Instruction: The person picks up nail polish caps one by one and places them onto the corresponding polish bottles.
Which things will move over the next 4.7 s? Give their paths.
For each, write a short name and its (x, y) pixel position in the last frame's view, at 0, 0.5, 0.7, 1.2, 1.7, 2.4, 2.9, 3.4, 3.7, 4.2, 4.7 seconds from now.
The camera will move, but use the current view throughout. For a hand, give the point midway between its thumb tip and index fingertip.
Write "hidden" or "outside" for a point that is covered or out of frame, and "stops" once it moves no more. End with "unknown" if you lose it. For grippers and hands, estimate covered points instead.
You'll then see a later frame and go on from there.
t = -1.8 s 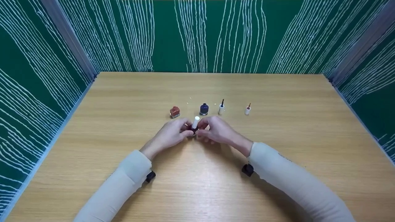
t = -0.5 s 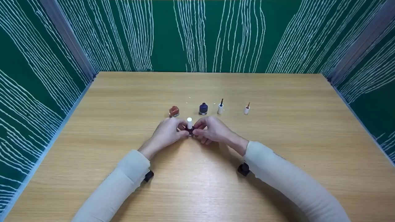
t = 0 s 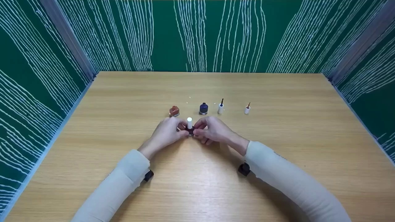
red nail polish bottle: (174, 112) (174, 112) (174, 112) (174, 112) (174, 112) (174, 112) (174, 111) (175, 111) (175, 112) (175, 116) (176, 120)
left hand: (197, 129) (193, 127) (191, 122) (185, 103) (176, 100) (180, 111) (184, 111) (187, 111) (187, 113) (187, 117) (188, 122)
right hand: (202, 131) (205, 130) (207, 130) (222, 127) (243, 122) (263, 129) (263, 129) (270, 129) stops

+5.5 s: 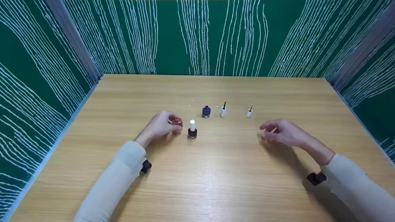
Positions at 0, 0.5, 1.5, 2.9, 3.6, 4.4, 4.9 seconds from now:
red nail polish bottle: (177, 123) (178, 123) (175, 131) (194, 151) (200, 152) (208, 149) (212, 148)
left hand: (190, 125) (190, 125) (187, 134) (205, 154) (212, 156) (219, 152) (223, 151)
right hand: (270, 131) (268, 123) (266, 110) (256, 112) stops

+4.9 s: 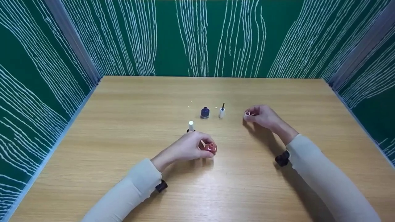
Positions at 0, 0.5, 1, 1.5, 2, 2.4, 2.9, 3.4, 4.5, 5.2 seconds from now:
red nail polish bottle: (210, 149) (212, 147) (217, 146) (224, 143) (226, 141) (224, 139) (222, 135) (223, 135) (220, 136) (220, 138)
white polish cap with red brush: (248, 114) (244, 117) (246, 120) (246, 122) (244, 123) (244, 125) (240, 124) (240, 127) (246, 131) (243, 131)
left hand: (222, 152) (224, 149) (229, 148) (235, 145) (237, 143) (236, 141) (234, 137) (234, 138) (232, 139) (232, 140)
right hand: (253, 115) (251, 118) (252, 121) (252, 124) (251, 125) (251, 126) (247, 127) (247, 129) (252, 133) (250, 131)

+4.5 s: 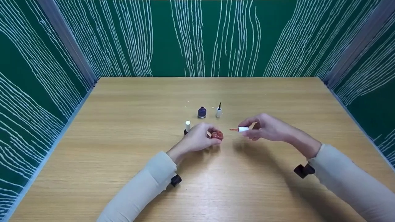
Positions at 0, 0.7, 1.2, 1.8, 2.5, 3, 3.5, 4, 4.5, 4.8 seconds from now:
white polish cap with red brush: (243, 129) (239, 129) (237, 125) (235, 128) (233, 130) (230, 130) (229, 132) (226, 133) stops
right hand: (249, 132) (246, 130) (244, 124) (241, 127) (238, 130) (236, 130) (234, 132) (235, 130) (234, 132) (233, 133)

